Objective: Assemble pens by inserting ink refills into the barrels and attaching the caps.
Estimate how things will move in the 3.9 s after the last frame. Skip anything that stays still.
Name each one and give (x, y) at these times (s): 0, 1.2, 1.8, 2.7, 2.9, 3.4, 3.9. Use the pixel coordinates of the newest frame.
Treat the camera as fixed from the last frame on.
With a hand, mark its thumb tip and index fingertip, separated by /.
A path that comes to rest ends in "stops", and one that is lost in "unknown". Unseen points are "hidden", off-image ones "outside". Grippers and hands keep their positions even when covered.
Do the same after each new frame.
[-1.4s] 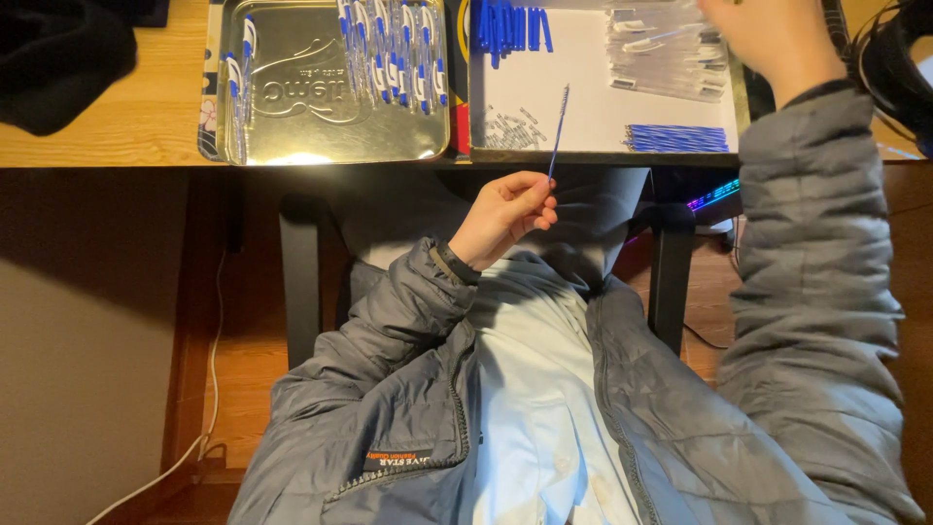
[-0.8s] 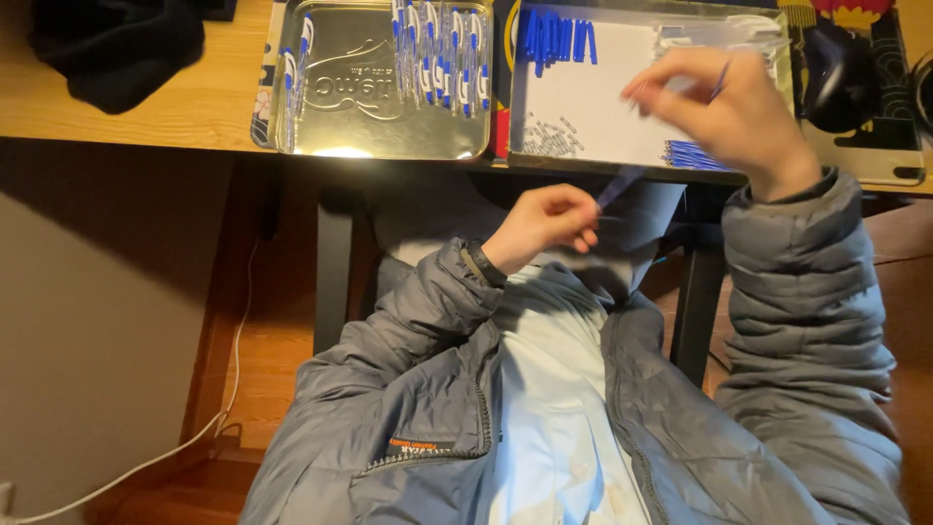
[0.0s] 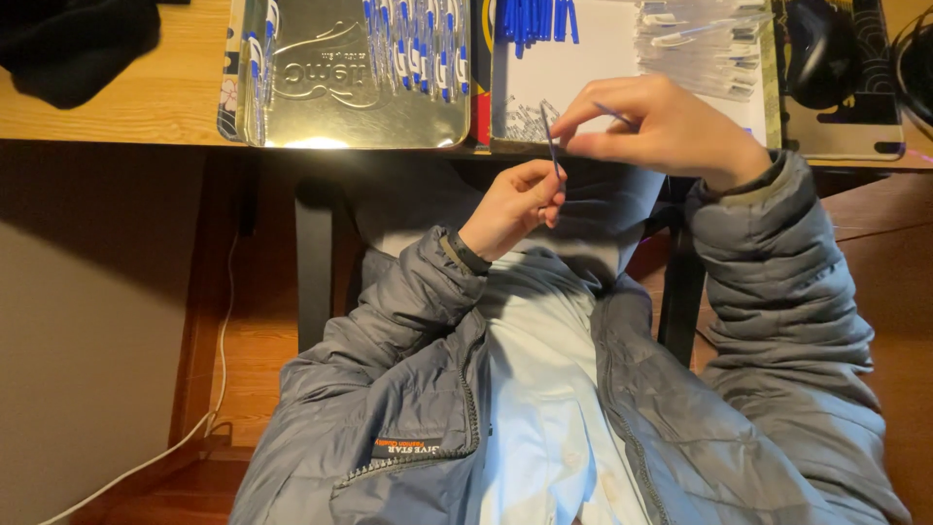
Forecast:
blue ink refill: (551, 146) (707, 124) hidden hidden hidden hidden hidden
blue ink refill: (615, 115) (728, 88) hidden hidden hidden (814, 68) (822, 65)
clear pen with blue button and white clip: (270, 44) (270, 44) (270, 44) (270, 44) (270, 44) (286, 5) (327, 29)
clear pen with blue button and white clip: hidden hidden hidden (413, 2) (425, 3) (412, 45) (412, 45)
black computer mouse: (821, 55) (821, 55) (821, 55) (848, 38) (847, 42) (837, 44) (838, 46)
left hand: (556, 178)/(563, 181) (576, 179)/(591, 184) (369, 38)/(373, 27) (392, 58)/(383, 43) (391, 60)/(384, 46) (330, 47)/(315, 22) (308, 57)/(312, 33)
right hand: (574, 144)/(556, 138) (701, 100)/(725, 120) (914, 25)/(880, 30) (840, 48)/(837, 22) (856, 28)/(841, 33) (815, 55)/(838, 20) (820, 60)/(839, 22)

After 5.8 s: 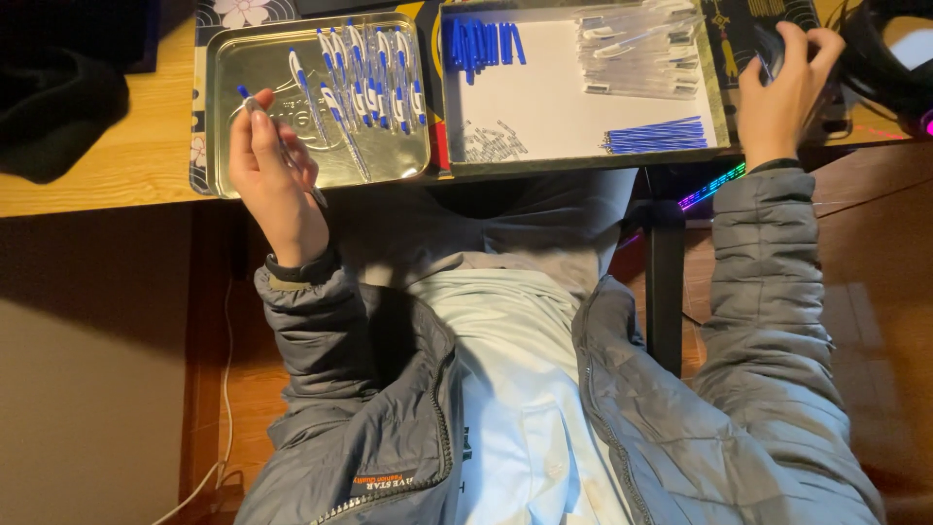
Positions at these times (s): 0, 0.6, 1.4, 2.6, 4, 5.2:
blue ink refill: (765, 66) hidden hidden (564, 200) (563, 176) (491, 45)
clear pen with blue button and white clip: (277, 140) (405, 169) (457, 188) (498, 165) (515, 193) (537, 224)
left hand: (260, 112)/(273, 96) (417, 149)/(414, 135) (465, 162)/(479, 171) (489, 158)/(484, 139) (527, 196)/(515, 184) (538, 238)/(542, 224)
right hand: (759, 60)/(774, 33) (752, 61)/(776, 31) (899, 119)/(864, 89) (525, 175)/(508, 162) (522, 180)/(519, 169) (487, 48)/(485, 44)

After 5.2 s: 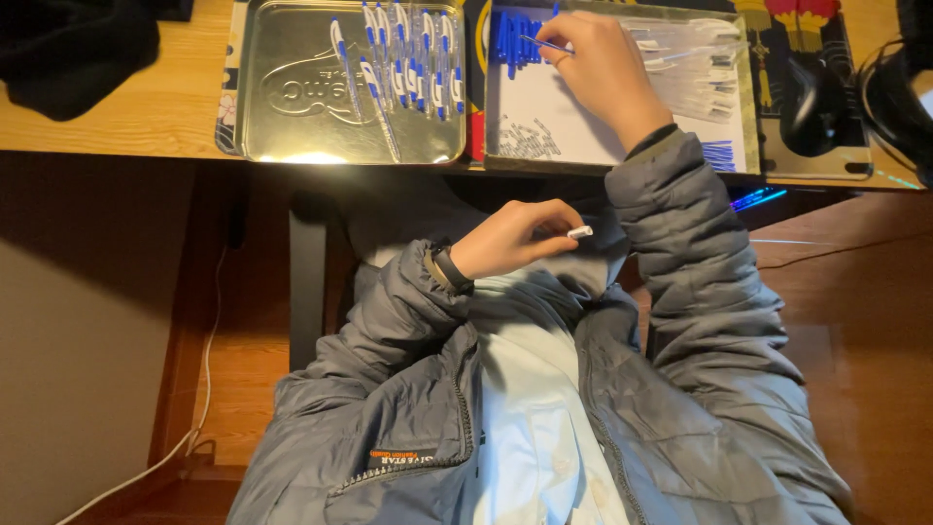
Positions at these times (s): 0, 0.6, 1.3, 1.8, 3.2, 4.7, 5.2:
blue ink refill: (548, 45) (560, 30) (557, 86) (569, 67) hidden hidden hidden
clear pen with blue button and white clip: (577, 232) (580, 231) (504, 138) (523, 104) hidden hidden hidden
blue ink refill: hidden hidden hidden (501, 138) (512, 100) (529, 108) (535, 113)
left hand: (575, 246)/(579, 232) (579, 244)/(583, 230) (445, 115)/(450, 105) (490, 141)/(506, 142) (493, 138)/(508, 137) (498, 143)/(513, 144) (507, 151)/(517, 156)
right hand: (544, 48)/(542, 44) (564, 39)/(570, 46) (540, 102)/(524, 121) (518, 113)/(512, 112) (714, 61)/(708, 56) unknown

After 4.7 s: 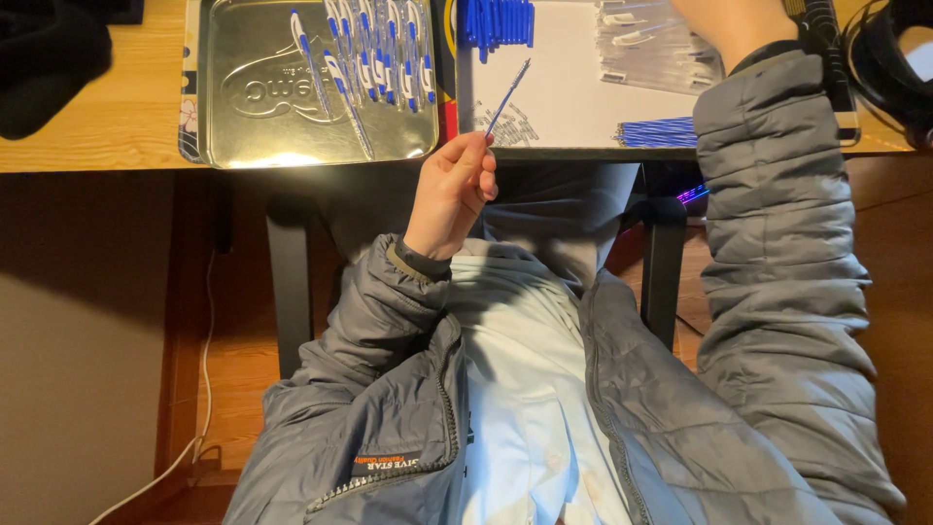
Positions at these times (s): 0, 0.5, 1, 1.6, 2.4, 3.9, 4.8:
blue ink refill: hidden hidden hidden hidden (680, 64) (838, 6) (842, 119)
blue ink refill: (507, 99) (513, 105) (490, 97) (500, 107) (667, 124) hidden hidden
left hand: (477, 138)/(493, 137) (486, 146)/(498, 151) (467, 140)/(480, 139) (478, 144)/(497, 150) (491, 143)/(515, 158) (356, 111)/(353, 115) (329, 99)/(311, 114)

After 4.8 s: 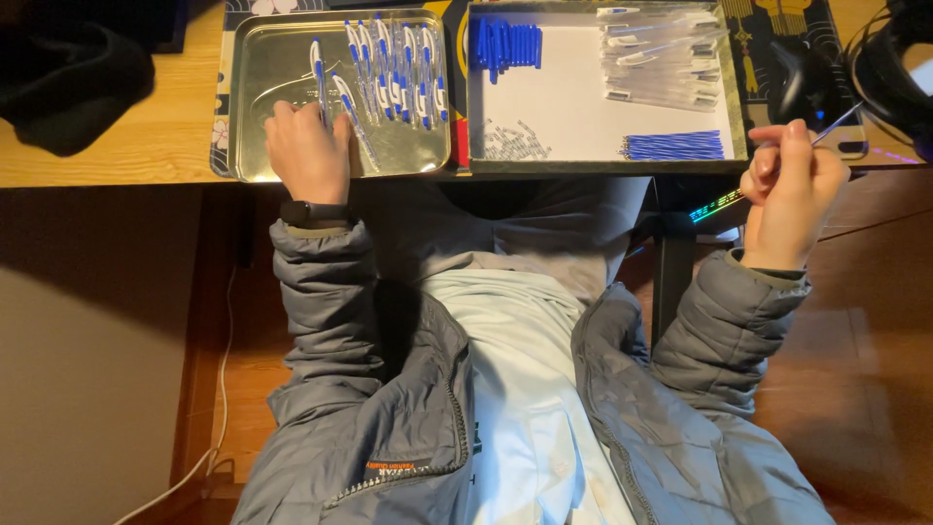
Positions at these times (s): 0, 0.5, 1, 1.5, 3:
blue ink refill: (831, 127) (811, 130) (765, 155) (649, 211) (584, 198)
clear pen with blue button and white clip: (321, 85) (326, 73) (337, 105) (593, 186) (527, 155)
left hand: (340, 117)/(322, 131) (349, 102)/(333, 117) (348, 93)/(348, 81) (543, 217)/(555, 200) (524, 173)/(529, 172)
right hand: (794, 123)/(751, 140) (775, 126)/(732, 145) (717, 142)/(692, 158) (610, 179)/(595, 163) (571, 188)/(550, 176)

